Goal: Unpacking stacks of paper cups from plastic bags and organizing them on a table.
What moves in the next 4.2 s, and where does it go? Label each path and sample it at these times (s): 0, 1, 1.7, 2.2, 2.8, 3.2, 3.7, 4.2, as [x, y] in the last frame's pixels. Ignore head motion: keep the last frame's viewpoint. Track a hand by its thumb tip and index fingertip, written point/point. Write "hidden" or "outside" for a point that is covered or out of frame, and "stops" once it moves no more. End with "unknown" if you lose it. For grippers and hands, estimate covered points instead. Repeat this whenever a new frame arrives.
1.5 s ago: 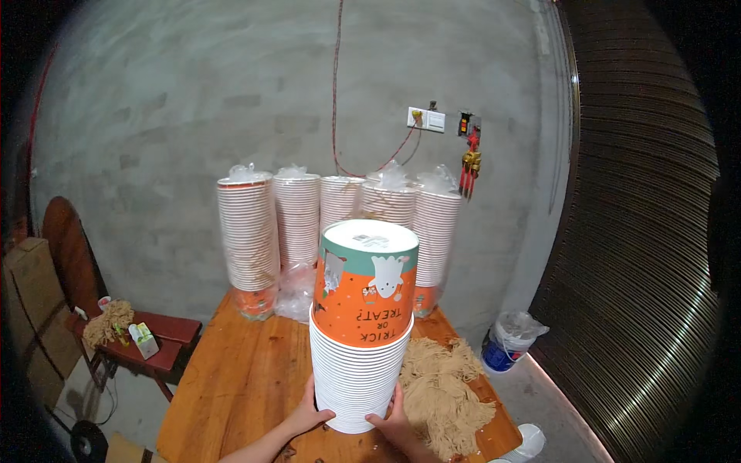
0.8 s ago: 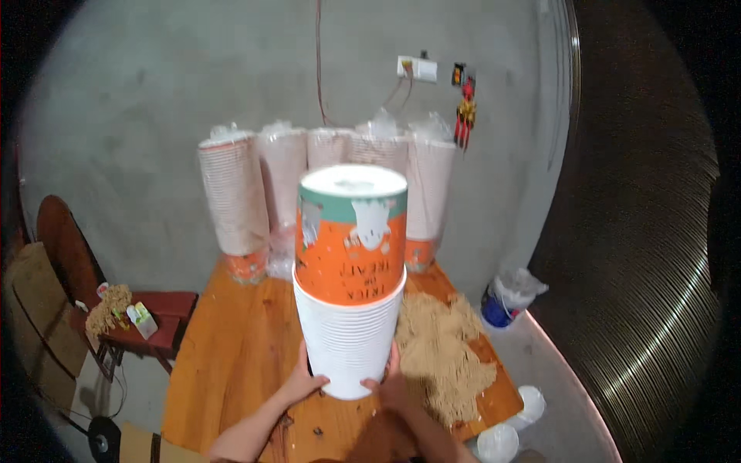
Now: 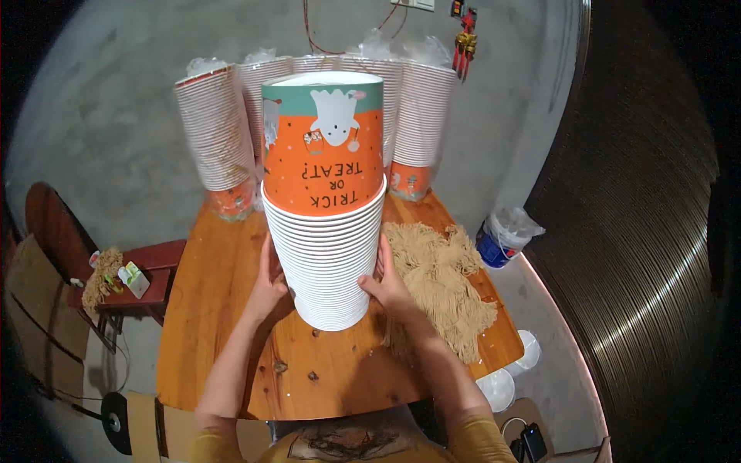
orange Halloween paper cup: [324, 145] [344, 59] [184, 168] [232, 229] [242, 205] [225, 198] [221, 138] [272, 306]
shorter stack of paper cups: [326, 241] [344, 141] [261, 209] [261, 284] [271, 258] [268, 258] [260, 227] [266, 217]
taller stack of paper cups: [330, 296] [342, 201] stops
left hand: [292, 284]/[281, 231] [312, 129]/[298, 99] [227, 270]/[225, 231] [226, 300]/[216, 251] [231, 264]/[200, 232] [229, 253]/[193, 232] [217, 253]/[192, 229] [259, 349]/[268, 333]
right hand: [356, 278]/[381, 231] [347, 139]/[375, 106] [246, 256]/[274, 165] [250, 294]/[269, 236] [222, 209]/[223, 184] [200, 190]/[203, 183] [207, 155]/[212, 143] [383, 318]/[381, 313]

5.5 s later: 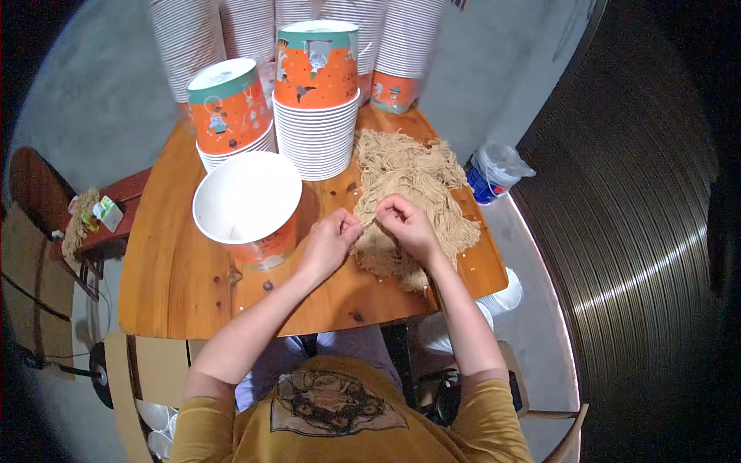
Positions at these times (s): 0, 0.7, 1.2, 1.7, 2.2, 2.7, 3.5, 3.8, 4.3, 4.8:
orange Halloween paper cup: [251, 211] [251, 211] [251, 211] [251, 211] [245, 183] [228, 168] [240, 160] [231, 157] [223, 157] [224, 153]
piece of tan twine: [368, 223] [306, 287] [204, 287] [250, 279] [308, 218] [265, 231] [297, 197] [277, 183] stops
left hand: [361, 230]/[355, 227] [294, 292]/[288, 292] [49, 303]/[49, 306] [238, 301]/[230, 290] [265, 213]/[272, 188] [259, 243]/[261, 215] [264, 201]/[265, 178] [245, 193]/[255, 169] [235, 205]/[254, 169] [242, 204]/[259, 170]
right hand: [380, 214]/[380, 215] [321, 289]/[317, 277] [359, 271]/[353, 256] [254, 295]/[253, 296] [317, 224]/[315, 227] [272, 235]/[273, 240] [292, 198]/[297, 192] [276, 184]/[277, 177] stops

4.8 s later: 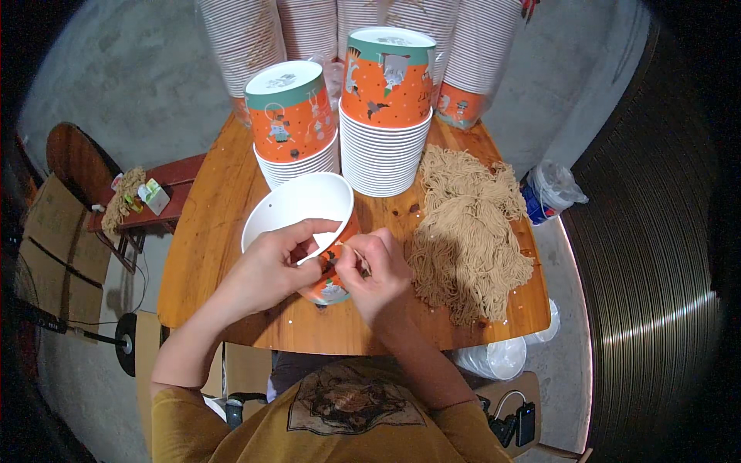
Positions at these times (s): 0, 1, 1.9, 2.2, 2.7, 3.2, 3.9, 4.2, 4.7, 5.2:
orange Halloween paper cup: [303, 233] [309, 232] [342, 228] stops
piece of tan twine: [352, 250] [356, 256] [351, 230] [359, 234] [381, 248] [397, 232] [401, 247] [394, 251] [383, 247] [373, 254]
left hand: [318, 272]/[335, 230] [344, 250]/[352, 251] [343, 238]/[352, 211] [357, 247]/[364, 236] [369, 255]/[377, 254] [381, 253]/[382, 263] [371, 258]/[378, 245] [371, 259]/[378, 237] [365, 254]/[381, 226] [367, 255]/[364, 248]
right hand: [349, 249]/[353, 244] [360, 262]/[365, 258] [352, 237]/[351, 237] [362, 230]/[359, 229] [391, 211]/[378, 209] [401, 250]/[403, 244] [429, 238]/[414, 235] [390, 252]/[394, 247] [381, 248]/[387, 246] [381, 252]/[386, 252]

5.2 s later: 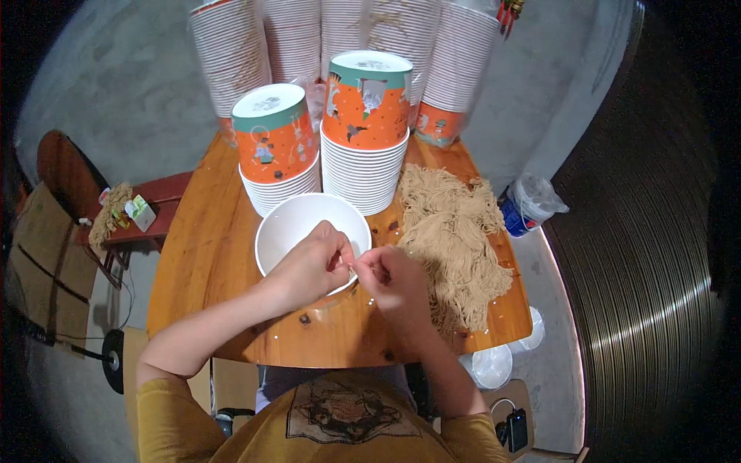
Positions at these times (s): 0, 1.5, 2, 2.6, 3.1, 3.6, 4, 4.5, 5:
piece of tan twine: [352, 267] [377, 265] [376, 269] [376, 272] [375, 273] [378, 275] [375, 270] [372, 269] [369, 273]
left hand: [347, 269]/[344, 263] [374, 265]/[375, 240] [368, 268]/[372, 241] [366, 269]/[371, 244] [369, 271]/[372, 247] [367, 270]/[371, 249] [368, 269]/[372, 249] [365, 271]/[371, 249] [355, 270]/[353, 268]
right hand: [359, 266]/[364, 266] [385, 270]/[389, 261] [382, 268]/[384, 264] [383, 274]/[386, 267] [383, 272]/[387, 269] [388, 267]/[386, 267] [376, 278]/[385, 269] stops

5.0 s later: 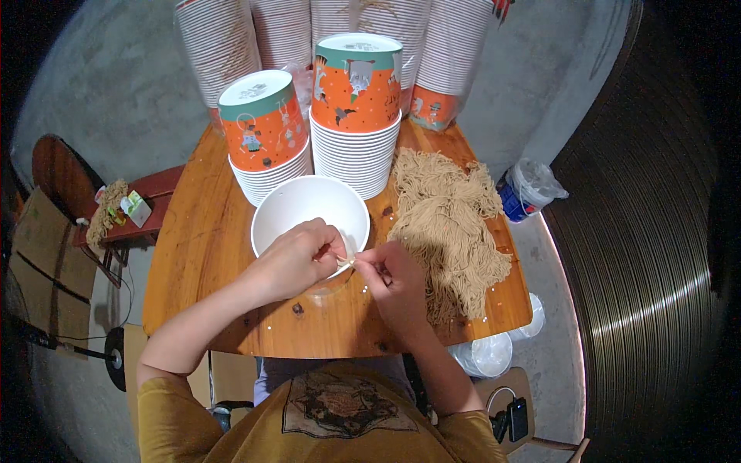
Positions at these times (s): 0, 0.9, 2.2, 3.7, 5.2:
orange Halloween paper cup: [310, 231] [310, 231] [310, 231] [314, 237] [276, 252]
piece of tan twine: [350, 262] [362, 267] [347, 271] [305, 242] [306, 226]
left hand: [335, 259]/[333, 257] [343, 260]/[339, 257] [334, 254]/[328, 253] [288, 266]/[282, 270] [233, 263]/[237, 239]
right hand: [359, 263]/[367, 260] [357, 275]/[363, 257] [352, 281]/[356, 276] [310, 237]/[318, 236] [355, 194]/[342, 193]

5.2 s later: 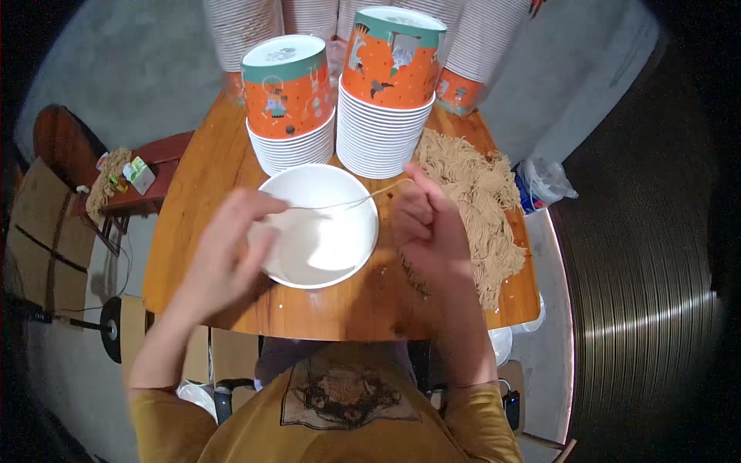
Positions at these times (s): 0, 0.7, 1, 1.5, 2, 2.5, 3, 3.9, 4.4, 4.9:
orange Halloween paper cup: [316, 227] [371, 223] [371, 223] [376, 221] [362, 207] [373, 206] [376, 206] [367, 206] [353, 203] [353, 207]
piece of tan twine: [359, 200] [440, 192] [442, 222] [423, 198] [412, 195] [421, 196] [415, 194] [411, 191] [404, 186] [401, 187]
left hand: [269, 239]/[278, 210] [414, 233]/[417, 210] [442, 232]/[441, 205] [420, 259]/[404, 245] [381, 254]/[381, 238] [398, 254]/[407, 241] [394, 250]/[392, 234] [390, 232]/[391, 225] [379, 225]/[373, 224] [388, 229]/[390, 204]
right hand: [420, 170]/[403, 167] [470, 188]/[462, 180] [448, 240]/[442, 218] [449, 244]/[455, 245] [405, 254]/[412, 253] [402, 255]/[401, 257] [404, 257]/[412, 255] [392, 249]/[404, 245] [390, 244]/[398, 241] [387, 225]/[384, 225]

